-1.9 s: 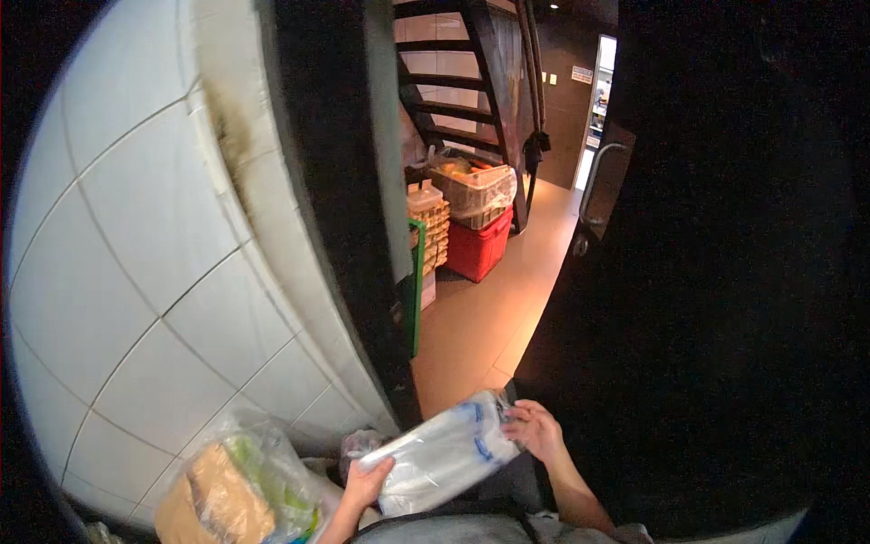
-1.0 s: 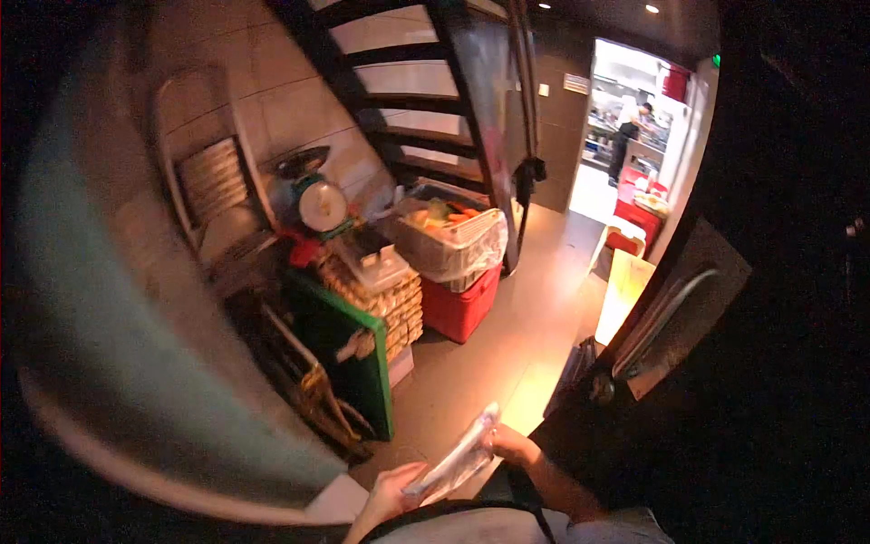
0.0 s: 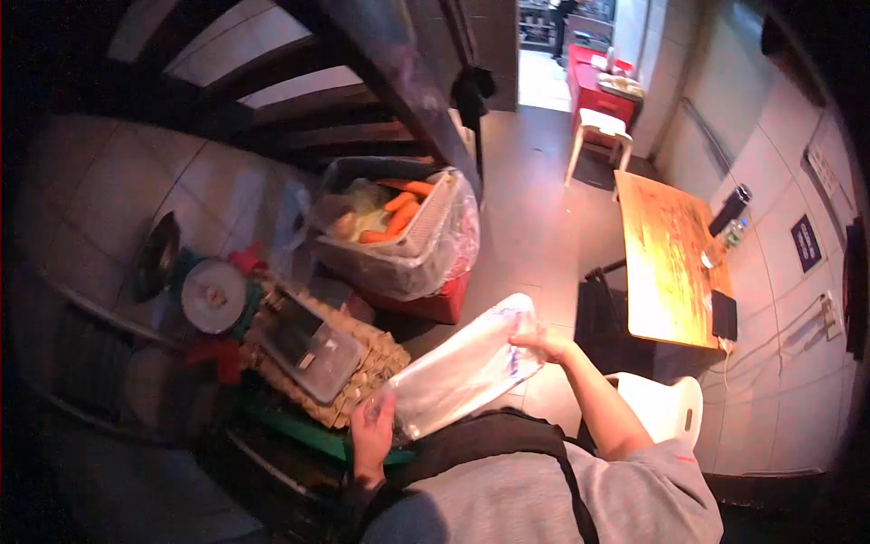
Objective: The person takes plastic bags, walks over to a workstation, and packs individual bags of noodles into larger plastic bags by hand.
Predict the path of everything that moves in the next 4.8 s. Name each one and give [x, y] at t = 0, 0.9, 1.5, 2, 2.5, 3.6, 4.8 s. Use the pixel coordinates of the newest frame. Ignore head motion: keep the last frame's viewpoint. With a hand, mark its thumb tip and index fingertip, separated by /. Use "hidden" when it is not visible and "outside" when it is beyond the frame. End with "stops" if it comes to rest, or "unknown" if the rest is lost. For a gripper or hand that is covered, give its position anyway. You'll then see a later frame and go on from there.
stack of white plastic bags with blue stripe: [462, 367] [609, 207] [599, 139] [585, 94] [577, 77] [591, 79] [644, 102]
clear wrapper with blue print: [449, 375] [533, 175] [543, 110] [542, 90] [533, 63] [564, 46] [589, 57]
left hand: [386, 398]/[391, 393] [490, 161]/[491, 164] [520, 97]/[518, 96] [518, 80]/[517, 81] [515, 55]/[515, 55] [561, 41]/[562, 43] [585, 55]/[586, 55]
right hand: [511, 339]/[508, 334] [614, 201]/[616, 203] [608, 141]/[609, 140] [592, 96]/[592, 97] [585, 79]/[584, 80] [592, 83]/[593, 86] [654, 107]/[654, 110]

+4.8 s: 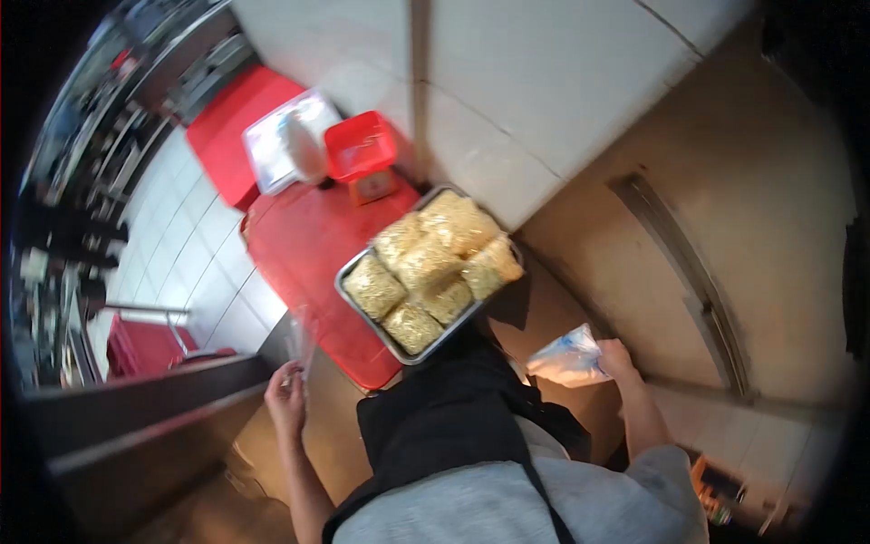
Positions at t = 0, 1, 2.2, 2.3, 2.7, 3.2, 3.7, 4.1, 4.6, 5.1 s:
stack of white plastic bags with blue stripe: [568, 359] [539, 297] [446, 263] [447, 263] [447, 278] stops
clear wrapper with blue print: [300, 347] [330, 349] [367, 419] [379, 411] [408, 356] [505, 277] [450, 344] [435, 344] [423, 349] [418, 352]
metal tray of noodle packets: [427, 275] [419, 292] [308, 271] stops
packet of yellow noodles: [372, 286] [369, 303] [301, 318] stops
left hand: [296, 376]/[295, 364] [368, 331]/[367, 331] [332, 409]/[349, 398] [325, 420]/[344, 415] [348, 368]/[360, 356] [430, 237]/[434, 229] [448, 332]/[453, 323] [425, 358]/[429, 353] [407, 365]/[403, 359] [406, 368]/[398, 354]
right hand: [599, 353]/[593, 349] [590, 292]/[590, 291] [482, 267]/[482, 255] [485, 270]/[506, 248] [445, 324]/[438, 310] [585, 284]/[576, 254] [439, 313]/[432, 304] [436, 307]/[434, 301] [451, 305]/[438, 290] [507, 350]/[506, 345]

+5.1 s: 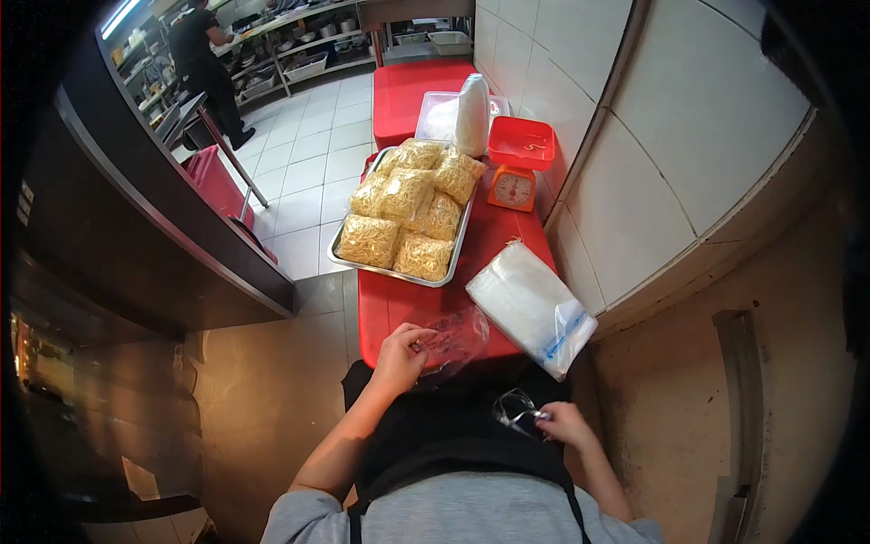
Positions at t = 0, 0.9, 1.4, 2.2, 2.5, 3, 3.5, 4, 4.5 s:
stack of white plastic bags with blue stripe: [530, 307] [530, 307] [530, 307] [530, 307] [530, 307] [530, 307] [531, 314] [533, 321] [567, 333]
clear wrapper with blue print: [455, 347] [485, 391] [493, 394] [479, 388] [473, 383] [471, 386] [458, 389] [462, 390] [474, 382]
left hand: [429, 354]/[433, 334] [479, 399]/[486, 368] [474, 389]/[475, 380] [483, 393]/[476, 384] [468, 389]/[470, 377] [442, 395]/[447, 362] [435, 402]/[442, 372] [446, 399]/[454, 373] [467, 362]/[485, 346]
right hand: [536, 425]/[537, 419] [463, 383]/[463, 380] [486, 401]/[486, 393] [491, 403]/[487, 381] [500, 402]/[482, 395] [512, 367]/[498, 353] [554, 318]/[565, 306] [553, 316]/[548, 311] [603, 353]/[594, 325]

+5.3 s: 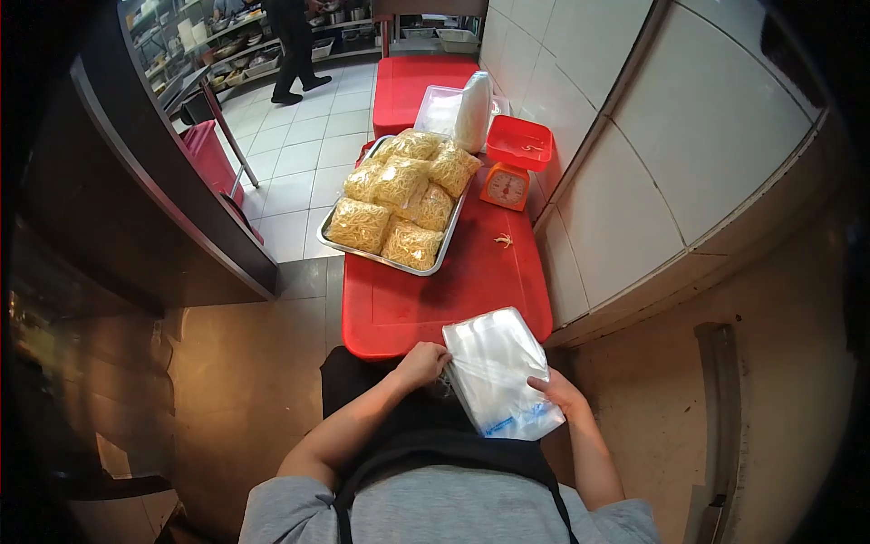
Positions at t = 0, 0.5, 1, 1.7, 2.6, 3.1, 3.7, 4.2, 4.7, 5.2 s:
stack of white plastic bags with blue stripe: [500, 374] [548, 360] [579, 353] [464, 353] [441, 356] [499, 354] [514, 336] [440, 392] [463, 382] [569, 277]
clear wrapper with blue print: [443, 385] [443, 385] [443, 385] hidden hidden [425, 369] [430, 386] [422, 366] [456, 381] [569, 277]
single translucent plastic bag: hidden [459, 322] [472, 304] [436, 309] stops
left hand: [453, 355]/[446, 358] [399, 287]/[399, 296] [429, 303]/[427, 310] [444, 342]/[448, 329] [433, 333]/[435, 324] [418, 357]/[423, 335] [412, 391]/[424, 351] [407, 388]/[417, 333] [468, 408]/[499, 363] [567, 368]/[612, 349]
right hand: [526, 380]/[522, 364] [569, 372]/[566, 356] [602, 379]/[602, 357] [489, 377]/[497, 334] [449, 387]/[462, 353] [536, 383]/[518, 362] [521, 374]/[526, 348] [494, 430]/[477, 402] [490, 387]/[487, 381] [590, 296]/[602, 273]

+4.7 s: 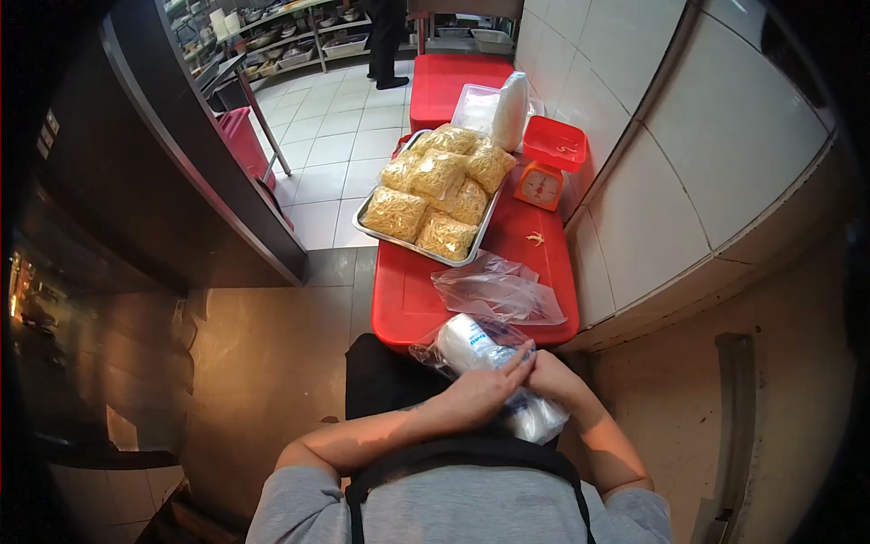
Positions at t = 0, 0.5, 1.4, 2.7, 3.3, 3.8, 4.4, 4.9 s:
stack of white plastic bags with blue stripe: [492, 370] [602, 272] [553, 264] stops
clear wrapper with blue print: [487, 367] [601, 272] [553, 264] stops
single translucent plastic bag: [496, 290] [496, 290] [461, 322] [481, 328] [449, 340] [419, 326] [395, 288] [427, 283]
left hand: [495, 396]/[528, 354] [595, 360]/[639, 343] [460, 294]/[467, 293] [403, 331]/[405, 331] [365, 341]/[376, 345] [378, 334]/[374, 316] [342, 306]/[356, 279] [519, 320]/[521, 295]
right hand: [516, 378]/[513, 373] [619, 293]/[631, 272] [485, 340]/[481, 316] [559, 312]/[567, 297] [449, 338]/[457, 334] [474, 319]/[469, 305] [556, 293]/[523, 266] [604, 306]/[561, 276]

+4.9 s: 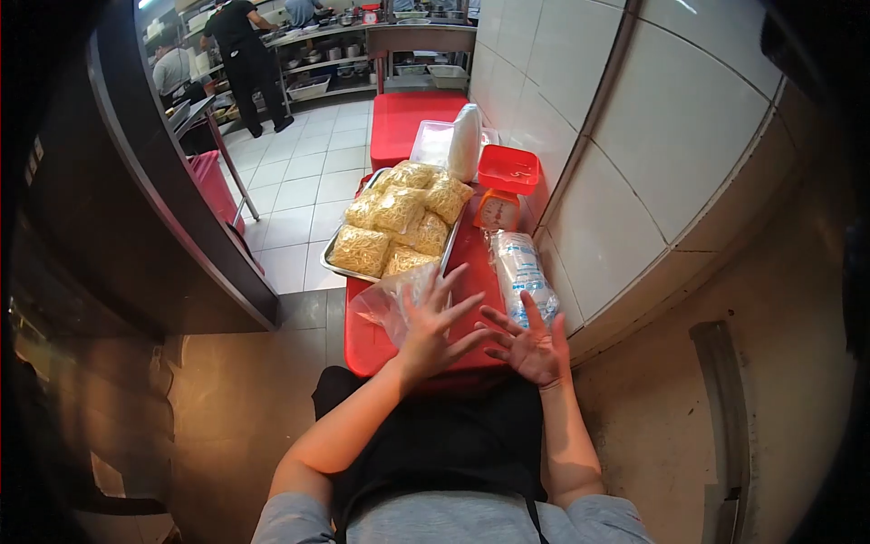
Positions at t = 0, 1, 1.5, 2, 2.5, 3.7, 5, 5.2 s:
single translucent plastic bag: [391, 302] [391, 302] [409, 317] [383, 338] [370, 342] [397, 367] [429, 346] [436, 345]
packet of yellow noodles: [360, 249] [360, 249] [360, 249] [360, 249] [352, 251] [408, 294] [441, 329] [453, 329]
left hand: [484, 336]/[483, 312] [300, 507]/[289, 487] [384, 326]/[387, 307] [344, 336]/[359, 325] [376, 355]/[382, 337] [398, 309]/[380, 278] [429, 396]/[459, 379] [445, 411]/[472, 387]
right hand: [565, 312]/[521, 290] [529, 425]/[554, 416] [430, 323]/[432, 308] [443, 330]/[431, 325] [350, 251]/[360, 231] [424, 295]/[429, 263] [453, 335]/[458, 313] [448, 349]/[458, 329]

